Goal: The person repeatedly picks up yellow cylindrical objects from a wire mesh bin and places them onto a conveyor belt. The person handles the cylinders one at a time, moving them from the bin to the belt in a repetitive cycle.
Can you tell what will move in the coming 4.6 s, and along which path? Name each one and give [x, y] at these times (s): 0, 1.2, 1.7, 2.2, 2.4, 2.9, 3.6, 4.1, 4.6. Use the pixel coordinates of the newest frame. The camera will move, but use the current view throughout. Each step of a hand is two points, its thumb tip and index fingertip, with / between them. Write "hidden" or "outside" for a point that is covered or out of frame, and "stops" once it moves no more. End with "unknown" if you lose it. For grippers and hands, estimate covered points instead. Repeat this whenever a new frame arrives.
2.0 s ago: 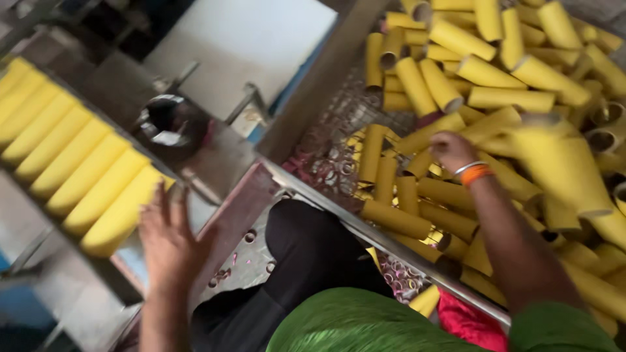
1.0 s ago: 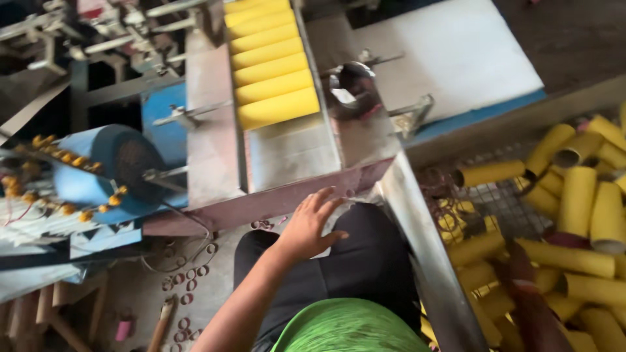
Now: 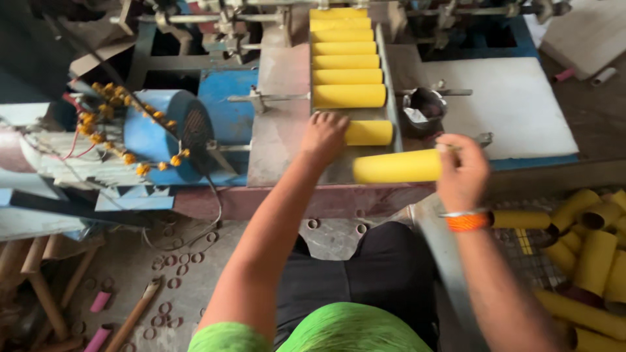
yellow cardboard tube: [354, 133] [353, 81] stops
yellow cardboard tube: [401, 166] [349, 108] stops
yellow cardboard tube: hidden hidden hidden [562, 147] [403, 125] [346, 119] [350, 99] stops
yellow cardboard tube: hidden hidden hidden [553, 193] [413, 160] [354, 147] [359, 115] stops
yellow cardboard tube: outside outside outside outside outside outside outside outside [615, 215]
yellow cardboard tube: [595, 262] [595, 262] [595, 262] [595, 262] [595, 262] [595, 262] [595, 262] [608, 277] [571, 235]
left hand: [347, 140]/[351, 115] [469, 288]/[496, 259] [472, 284]/[483, 255] [453, 226]/[460, 173] [403, 197]/[411, 146] [359, 162]/[355, 128] [514, 282]/[523, 259] [516, 286]/[515, 269] [534, 280]/[555, 223]
right hand: [442, 148]/[445, 142] [471, 302]/[463, 283] [466, 315]/[452, 305] outside [455, 137]/[459, 131] [507, 174]/[513, 166] [620, 322]/outside [595, 308]/[614, 301] outside

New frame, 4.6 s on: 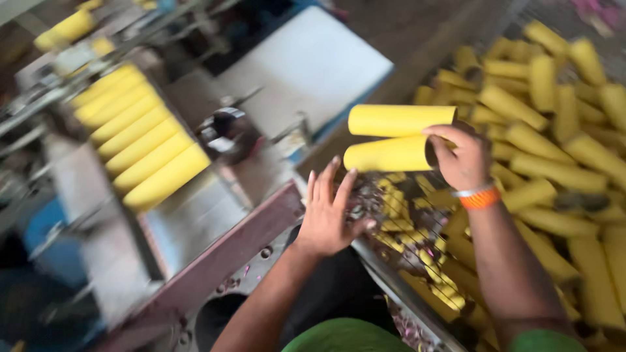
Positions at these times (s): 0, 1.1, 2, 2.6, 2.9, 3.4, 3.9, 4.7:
yellow cardboard tube: [402, 120] [153, 168] [153, 168] [153, 168] [153, 168] [153, 168] hidden hidden
yellow cardboard tube: [389, 154] [190, 206] [163, 184] [163, 184] [163, 184] [163, 184] hidden hidden
yellow cardboard tube: hidden hidden [472, 199] [472, 195] [406, 139] [174, 202] [174, 190] [132, 164]
yellow cardboard tube: hidden hidden [538, 206] [480, 226] [417, 178] [184, 233] [193, 211] [144, 183]
left hand: [374, 222]/[353, 169] [202, 218]/[182, 200] [363, 254]/[357, 218] [364, 253]/[361, 219] [344, 229]/[325, 177] [189, 228]/[163, 193] [181, 242]/[163, 213] [253, 249]/[241, 213]
right hand: [435, 139]/[430, 131] [250, 199]/[241, 181] [487, 191]/[513, 172] [504, 199]/[512, 199] [459, 146]/[459, 133] [193, 188]/[188, 177] [424, 167]/[431, 157] [421, 231]/[425, 226]

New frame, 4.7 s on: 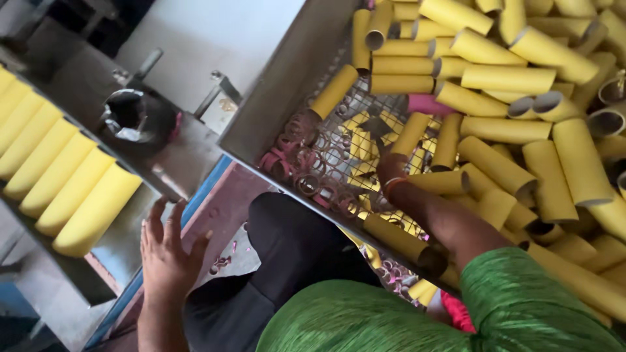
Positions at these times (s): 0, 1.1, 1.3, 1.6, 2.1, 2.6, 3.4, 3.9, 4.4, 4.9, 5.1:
yellow cardboard tube: hidden hidden [385, 135] [229, 167] [106, 191] [68, 186] [37, 172] stops
yellow cardboard tube: hidden hidden [425, 165] [296, 187] [83, 62] [114, 73] [125, 197] [60, 185] stops
yellow cardboard tube: [334, 92] [334, 92] [334, 92] [334, 92] [334, 92] [334, 92] [334, 92] [334, 92] [320, 80] [258, 62] [101, 168]
yellow cardboard tube: hidden hidden hidden hidden hidden hidden hidden [323, 86] [330, 90] [268, 119] [104, 212]
left hand: [208, 235]/[180, 201] [202, 259]/[168, 233] [206, 257]/[165, 224] [211, 241]/[127, 187] [117, 210]/[77, 186] [103, 202]/[52, 190] [140, 214]/[92, 193] [305, 146]/[292, 126] [298, 138]/[288, 132] [253, 212]/[185, 157] [189, 208]/[110, 178]
right hand: [387, 171]/[390, 165] [403, 161]/[397, 152] [399, 131]/[394, 118] [304, 128]/[291, 118] outside [74, 25]/[57, 27] [287, 89]/[280, 80] [340, 140]/[330, 124] [317, 109]/[320, 108] [333, 54]/[326, 44] [186, 130]/[176, 119]

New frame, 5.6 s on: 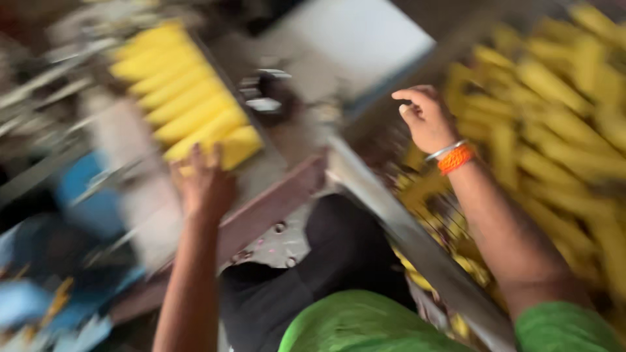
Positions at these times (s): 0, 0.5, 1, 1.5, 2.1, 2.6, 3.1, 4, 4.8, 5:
yellow cardboard tube: [205, 136] [176, 120] [176, 120] [176, 120] [176, 120] hidden hidden hidden hidden hidden
yellow cardboard tube: [225, 154] [190, 140] [190, 140] [190, 140] [190, 140] hidden hidden hidden hidden hidden
yellow cardboard tube: hidden [441, 146] [406, 139] [409, 67] [215, 153] [191, 128] [191, 128] [191, 128] hidden hidden
yellow cardboard tube: hidden [464, 149] [445, 147] [418, 119] [233, 171] [205, 149] [205, 149] [205, 149] hidden hidden
yellow cardboard tube: [498, 143] [498, 143] [498, 143] [498, 143] [498, 143] [498, 143] [507, 147] [447, 95] [210, 155] [184, 134]
yellow cardboard tube: hidden hidden [471, 158] [471, 158] [471, 158] [471, 158] [476, 152] [448, 130] [228, 172] [198, 153]
left hand: [236, 179]/[229, 159] [401, 184]/[389, 157] [395, 186]/[386, 163] [380, 184]/[374, 145] [240, 187]/[218, 146] [408, 201]/[408, 158] [433, 209]/[423, 179] [408, 195]/[396, 144] [254, 190]/[226, 141] [325, 181]/[306, 131]
right hand: [404, 110]/[398, 98] [408, 172]/[420, 150] [419, 167]/[425, 150] [476, 109]/[456, 103] [292, 115]/[280, 108] [436, 209]/[438, 194] [476, 169]/[497, 176] [502, 105]/[499, 105] [401, 105]/[400, 96] [456, 157]/[454, 151]

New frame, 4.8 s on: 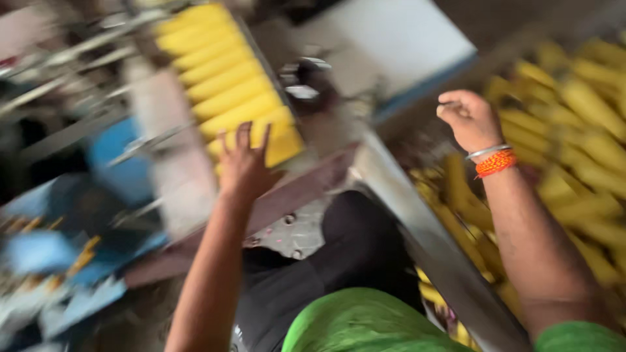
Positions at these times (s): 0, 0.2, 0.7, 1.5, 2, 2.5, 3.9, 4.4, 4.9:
yellow cardboard tube: [248, 134] [227, 111] [227, 111] [227, 111] [227, 111] [227, 111] hidden hidden hidden
yellow cardboard tube: [264, 153] [238, 131] [238, 131] [238, 131] [238, 131] [238, 131] hidden hidden hidden
yellow cardboard tube: hidden hidden hidden [452, 143] [260, 147] [248, 133] [233, 107] stops
yellow cardboard tube: hidden hidden hidden [486, 172] [342, 58] [297, 52] [244, 128] stops
yellow cardboard tube: hidden [448, 174] [448, 174] hidden hidden hidden [451, 171] [502, 181] [398, 98]
yellow cardboard tube: hidden hidden [536, 189] [536, 189] [536, 189] [536, 189] [536, 189] [507, 207] [407, 139]
left hand: [285, 174]/[266, 123] [358, 173]/[348, 121] [426, 219]/[425, 173] [428, 196]/[415, 129] [265, 166]/[255, 130] [261, 153]/[237, 122] [464, 208]/[451, 186] [464, 212]/[452, 178] [422, 186]/[427, 123]
right hand: [440, 110]/[441, 101] [486, 170]/[485, 164] [466, 208]/[467, 176] [481, 148]/[484, 128] [354, 34]/outside [272, 43]/[272, 13] [461, 197]/[468, 178] [539, 187]/[539, 185] [454, 118]/[452, 108]

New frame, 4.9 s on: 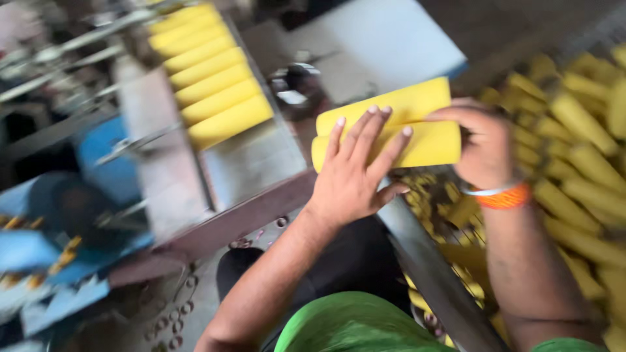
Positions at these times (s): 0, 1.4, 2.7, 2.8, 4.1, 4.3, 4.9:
yellow cardboard tube: [383, 108] [213, 112] [213, 112] [213, 112] hidden hidden hidden
yellow cardboard tube: [387, 147] [221, 134] [221, 134] [221, 134] hidden hidden hidden
yellow cardboard tube: hidden [492, 217] [333, 123] [255, 137] [228, 123] stops
yellow cardboard tube: hidden [461, 251] [349, 164] [284, 162] [238, 143] stops
yellow cardboard tube: hidden hidden hidden hidden [447, 193] [439, 200] [396, 97]
yellow cardboard tube: hidden hidden hidden hidden [480, 202] [474, 204] [337, 160]
left hand: [402, 192]/[404, 131] [432, 223]/[425, 199] [348, 197]/[320, 126] [302, 190]/[271, 121] [412, 241]/[418, 194] [415, 239]/[418, 194] [373, 211]/[345, 151]
right hand: [434, 127]/[431, 118] [471, 268]/[473, 249] [380, 132]/[381, 108] [295, 125]/[293, 114] [454, 192]/[475, 168] [452, 194]/[468, 178] [455, 100]/[463, 80]

